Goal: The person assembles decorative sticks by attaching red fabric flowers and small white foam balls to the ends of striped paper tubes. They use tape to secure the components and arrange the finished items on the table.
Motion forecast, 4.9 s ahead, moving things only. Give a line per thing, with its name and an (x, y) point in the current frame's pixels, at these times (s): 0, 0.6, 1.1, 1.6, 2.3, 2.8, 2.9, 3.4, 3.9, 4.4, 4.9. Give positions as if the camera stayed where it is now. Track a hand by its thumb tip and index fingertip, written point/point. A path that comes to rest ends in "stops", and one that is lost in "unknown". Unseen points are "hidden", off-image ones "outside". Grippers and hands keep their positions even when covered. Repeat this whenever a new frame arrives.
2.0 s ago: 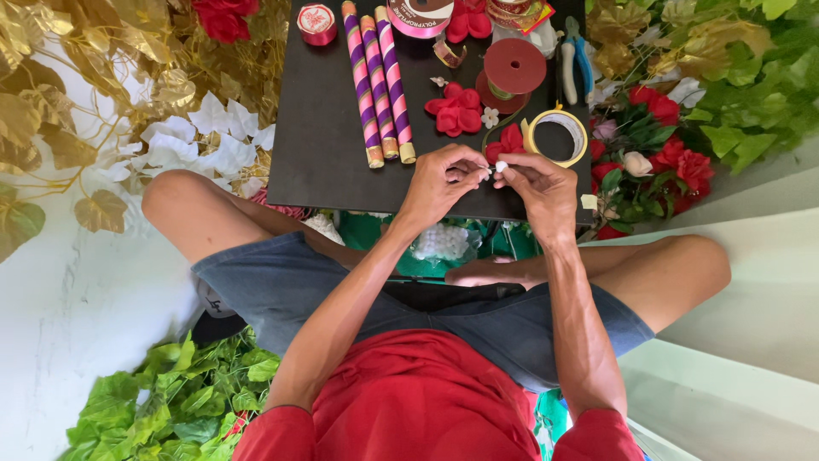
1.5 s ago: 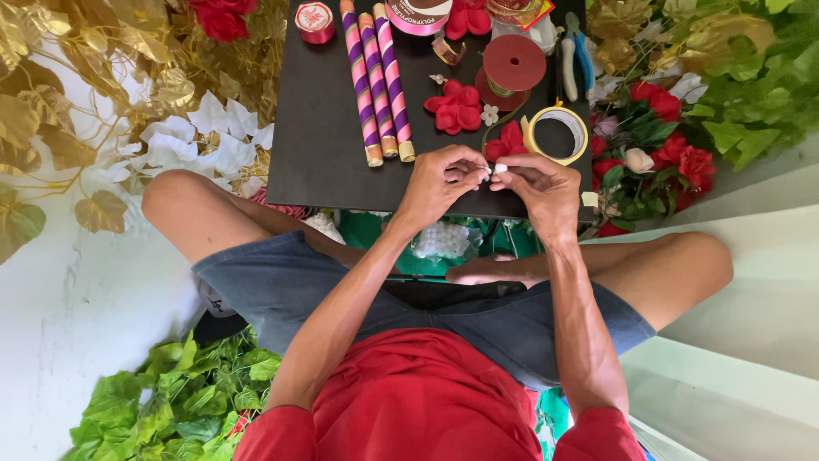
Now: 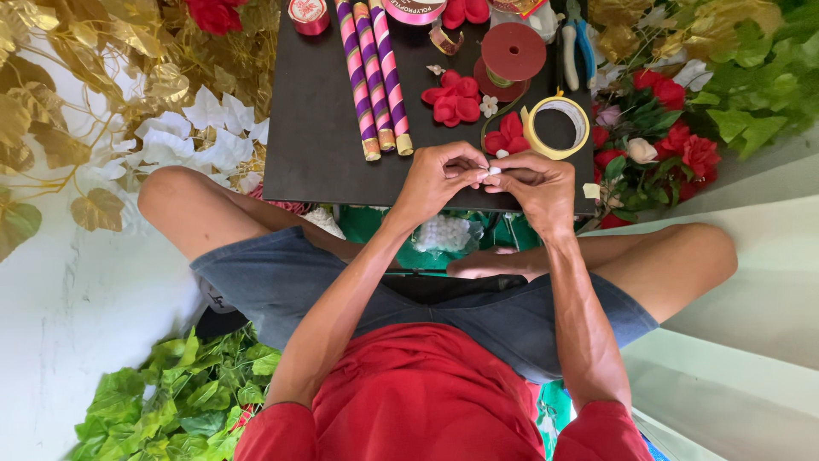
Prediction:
left hand: (488, 175)/(489, 163) (487, 168)/(486, 159) (488, 168)/(485, 161) (487, 168)/(485, 162) (486, 172)/(487, 164) (489, 174)/(488, 160) (489, 175)/(488, 163) (487, 172)/(481, 162) (488, 180)/(478, 168) (472, 142)/(468, 123) (450, 110)/(451, 89)
right hand: (486, 179)/(492, 163) (493, 171)/(493, 153) (494, 169)/(494, 155) (492, 173)/(491, 157) (495, 170)/(491, 159) (490, 177)/(487, 164) (487, 180)/(487, 164) (491, 178)/(489, 161) (488, 182)/(487, 170) (509, 168)/(504, 162) (507, 168)/(509, 156)

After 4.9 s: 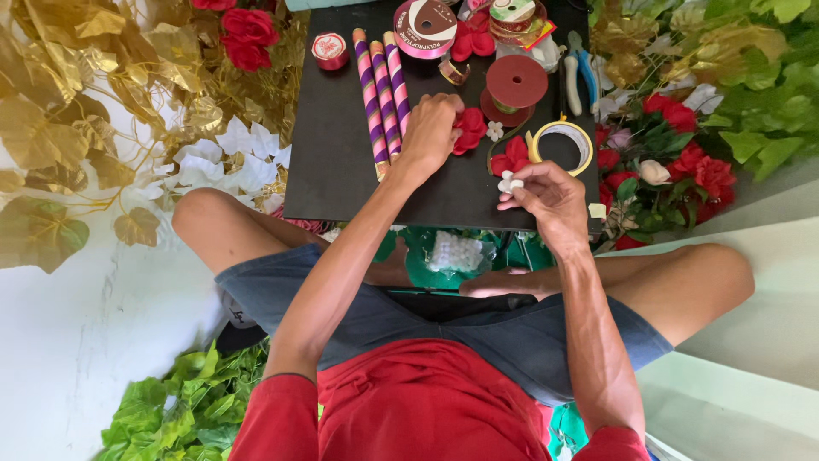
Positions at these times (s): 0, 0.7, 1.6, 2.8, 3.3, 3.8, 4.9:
red fabric flower: (466, 128) (472, 153) (478, 168) (468, 189) (469, 188) (478, 188) (486, 190)
white foam ball: (505, 186) (502, 171) (510, 170) (486, 192) (453, 175) (467, 169) (484, 171)
left hand: (459, 134)/(460, 116) (474, 154)/(472, 131) (473, 170)/(468, 141) (492, 201)/(489, 189) (457, 175)/(448, 169) (472, 168)/(467, 162) (487, 173)/(486, 163)
right hand: (512, 188)/(513, 177) (496, 180)/(509, 163) (513, 175)/(520, 164) (502, 193)/(500, 188) (485, 189)/(485, 183) (489, 189)/(490, 183) (495, 186)/(495, 180)

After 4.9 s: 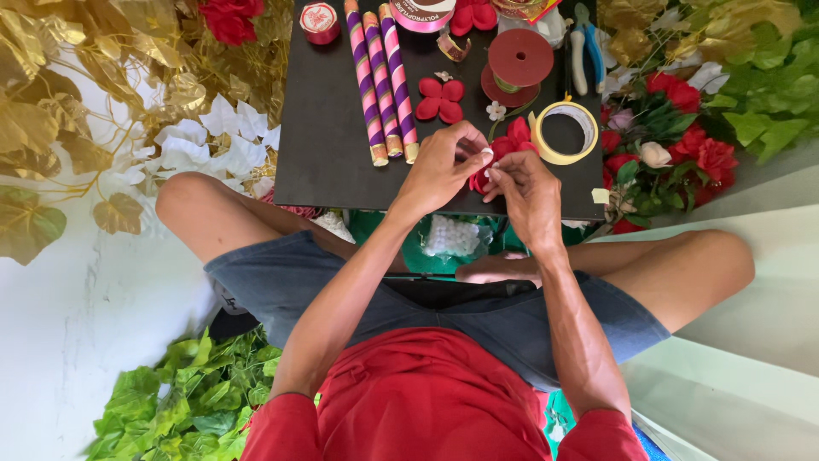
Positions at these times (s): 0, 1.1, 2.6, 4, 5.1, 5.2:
red fabric flower: (488, 174) (489, 178) (507, 230) stops
white foam ball: (486, 154) (495, 170) (487, 192) (491, 208) stops
left hand: (490, 156)/(488, 146) (499, 175)/(499, 164) (487, 200)/(493, 180) (494, 217)/(499, 197) (492, 220)/(500, 204) (493, 219)/(498, 206)
right hand: (497, 170)/(498, 163) (494, 173)/(496, 168) (501, 224)/(516, 217) (497, 226)/(510, 225) stops

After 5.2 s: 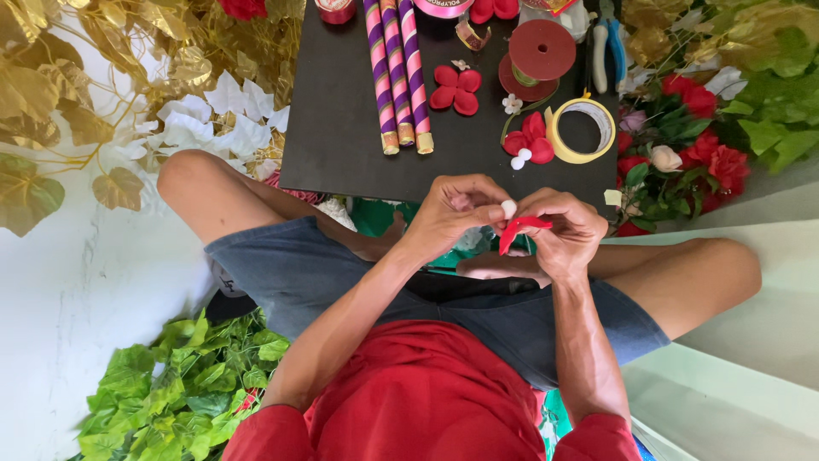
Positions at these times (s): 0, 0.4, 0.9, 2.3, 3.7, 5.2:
pink and purple striped tube: (381, 72) (381, 72) (381, 72) (381, 72) (376, 68) (433, 72)
red fabric flower: (521, 229) (521, 229) (520, 226) (514, 232) (484, 199) (491, 198)
white foam ball: (508, 207) (508, 211) (511, 205) (501, 221) (479, 180) hidden
left hand: (507, 215)/(512, 203) (510, 220)/(510, 210) (510, 212)/(514, 193) (503, 234)/(505, 220) (391, 99)/(390, 98) (472, 120)/(467, 109)
right hand: (512, 225)/(523, 222) (513, 228)/(523, 222) (515, 221)/(525, 215) (507, 233)/(513, 221) (480, 193)/(488, 173) (485, 178)/(501, 166)

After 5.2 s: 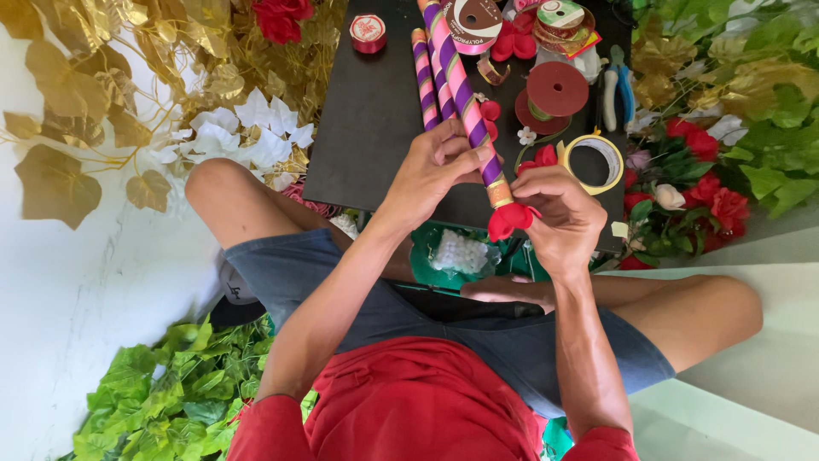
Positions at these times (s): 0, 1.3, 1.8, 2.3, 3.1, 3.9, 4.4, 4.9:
pink and purple striped tube: (466, 102) (442, 117) (404, 75) (396, 85) stops
red fabric flower: (509, 220) (495, 185) (416, 179) (378, 175) (375, 166) stops
white foam ball: (538, 183) (538, 183) (538, 183) (538, 183) (538, 183) (542, 186) (563, 179) (510, 181)
left hand: (496, 147)/(491, 137) (463, 129)/(465, 138) (422, 111)/(422, 106) (401, 130)/(386, 126) (401, 108)/(378, 89) (498, 155)/(492, 151) (494, 152)/(494, 150) (471, 98)/(474, 89)
right hand: (503, 201)/(519, 191) (517, 189)/(520, 169) (528, 183)/(525, 176) (521, 190)/(517, 184) (560, 178)/(558, 175) (536, 187)/(540, 181) (561, 186)/(573, 166) (524, 164)/(528, 158)

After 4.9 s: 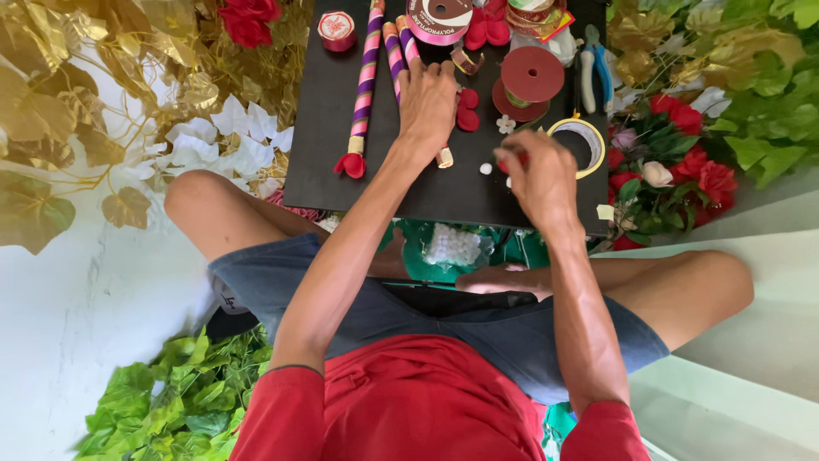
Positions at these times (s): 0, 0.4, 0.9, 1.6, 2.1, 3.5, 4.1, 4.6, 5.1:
red fabric flower: (466, 110) (472, 121) (472, 121) (481, 121) (474, 127) (487, 132) (488, 137) (495, 150) (512, 149)
small white flower piece: (505, 124) (502, 125) (518, 133) (529, 132) (533, 129) (492, 152) (491, 151) (491, 159) (515, 162)
left hand: (444, 88)/(446, 79) (449, 106)/(446, 80) (467, 133)/(455, 92) (480, 112)/(485, 110) (466, 131)/(484, 127) (486, 134)/(488, 120) (489, 143)/(491, 130) (497, 156)/(502, 146) (482, 147)/(491, 120)
right hand: (500, 152)/(504, 145) (510, 127)/(510, 124) (520, 139)/(533, 150) (519, 137)/(532, 139) (528, 135)/(533, 128) (492, 157)/(493, 149) (493, 157)/(493, 152) (500, 156)/(516, 129) (511, 166)/(522, 165)

